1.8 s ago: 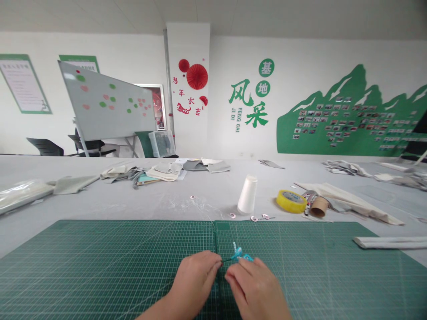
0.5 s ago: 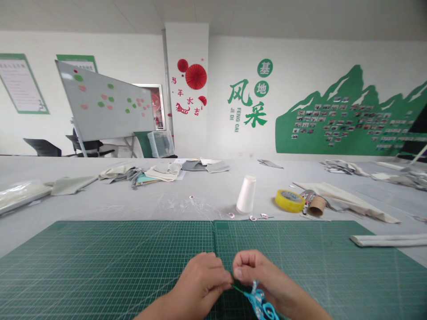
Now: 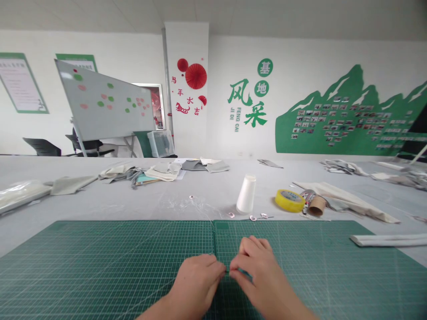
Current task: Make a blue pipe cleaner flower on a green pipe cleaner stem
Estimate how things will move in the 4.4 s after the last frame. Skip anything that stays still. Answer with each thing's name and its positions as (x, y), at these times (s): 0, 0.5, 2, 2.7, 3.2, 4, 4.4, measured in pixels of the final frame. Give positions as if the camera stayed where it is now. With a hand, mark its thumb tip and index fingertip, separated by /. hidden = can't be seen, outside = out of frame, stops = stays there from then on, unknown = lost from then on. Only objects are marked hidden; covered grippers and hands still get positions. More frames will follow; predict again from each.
blue pipe cleaner flower with green stem: (228, 271) (233, 250) (235, 247) (234, 250) (226, 239) (228, 242) (230, 245)
left hand: (219, 272)/(221, 284) (216, 259)/(225, 261) (224, 260)/(220, 263) (223, 259)/(221, 270) (221, 249)/(218, 259) (219, 252)/(216, 263) (225, 253)/(222, 266)
right hand: (234, 268)/(234, 280) (231, 268)/(227, 277) (228, 262)/(229, 275) (227, 263)/(229, 277) (232, 253)/(234, 264) (225, 260)/(228, 272) (228, 261)/(232, 269)

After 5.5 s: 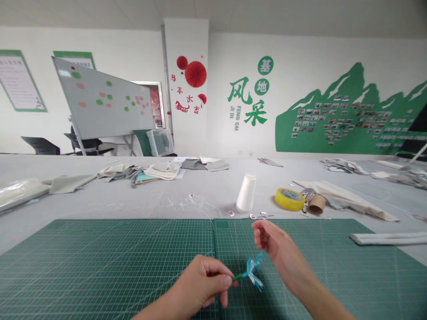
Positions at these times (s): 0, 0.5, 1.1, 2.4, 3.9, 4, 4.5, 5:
blue pipe cleaner flower with green stem: (248, 273) (239, 260) (232, 249) (229, 242) (231, 244) (231, 245) (231, 247) (226, 246)
left hand: (232, 280)/(236, 291) (219, 278)/(223, 298) (223, 259)/(225, 266) (226, 256)/(218, 265) (228, 255)/(220, 267) (227, 253)/(222, 269) (225, 256)/(217, 274) (225, 253)/(219, 273)
right hand: (258, 222)/(249, 231) (227, 264)/(224, 274) (233, 264)/(226, 265) (233, 260)/(230, 269) (231, 259)/(230, 274) (231, 260)/(230, 275) (231, 267)/(228, 274) (271, 240)/(270, 240)

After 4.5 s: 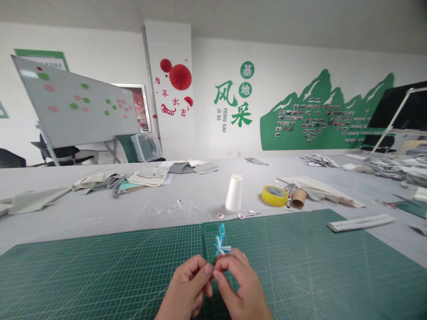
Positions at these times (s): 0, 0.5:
right hand: (219, 272)/(216, 281) (258, 238)/(258, 238)

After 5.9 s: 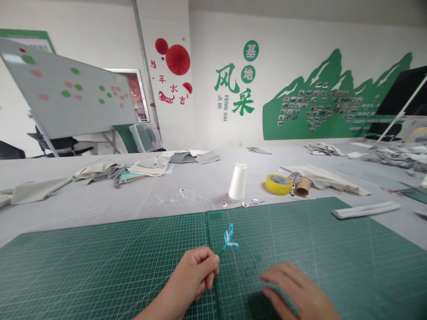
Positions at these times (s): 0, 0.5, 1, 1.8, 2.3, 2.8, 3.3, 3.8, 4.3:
left hand: (222, 255)/(217, 271) (223, 255)/(217, 273) (228, 257)/(222, 275) (222, 248)/(221, 270) (223, 247)/(221, 265) (222, 247)/(213, 260) (221, 248)/(213, 261) (225, 251)/(217, 260) (225, 254)/(217, 268)
right hand: (266, 285)/(258, 282) (264, 255)/(261, 262) (234, 258)/(237, 270) (251, 241)/(249, 250) (245, 251)/(247, 264) (226, 256)/(227, 262) (218, 252)/(221, 267) (222, 252)/(224, 267) (220, 255)/(226, 269)

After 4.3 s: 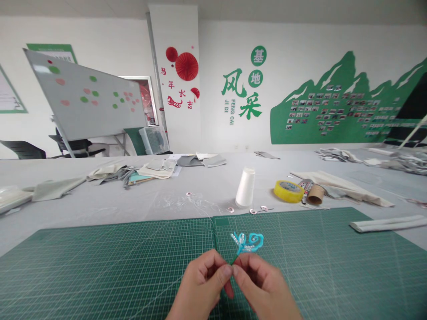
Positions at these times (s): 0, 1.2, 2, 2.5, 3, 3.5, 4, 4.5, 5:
blue pipe cleaner flower with green stem: (240, 251) (245, 254) (234, 241) (240, 248) (243, 254) (246, 258) (247, 257) (248, 259) (242, 255)
left hand: (234, 264)/(226, 277) (236, 269)/(235, 285) (227, 252)/(230, 266) (233, 260)/(231, 282) (234, 262)/(235, 288) (239, 270)/(235, 292) (235, 274)/(235, 290) (236, 277)/(233, 290) (229, 267)/(230, 285)
right hand: (229, 264)/(235, 280) (236, 272)/(248, 270) (238, 286)/(238, 300) (237, 264)/(235, 280) (237, 268)/(235, 286) (238, 271)/(239, 287) (236, 269)/(236, 282) (238, 271)/(234, 281) (236, 270)/(233, 282)

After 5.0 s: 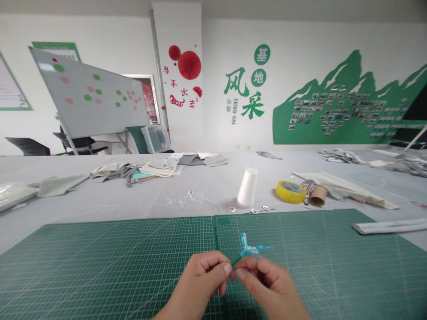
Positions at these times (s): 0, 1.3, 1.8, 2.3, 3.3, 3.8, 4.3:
blue pipe cleaner flower with green stem: (244, 253) (233, 294) (243, 257) (245, 254) hidden (239, 263) (245, 264)
left hand: (231, 265)/(231, 283) (215, 293)/(208, 313) (214, 267)/(211, 294) (225, 267)/(224, 289) (212, 319)/outside (217, 273)/(213, 297) (226, 282)/(225, 301)
right hand: (237, 268)/(234, 280) (241, 284)/(242, 301) unknown

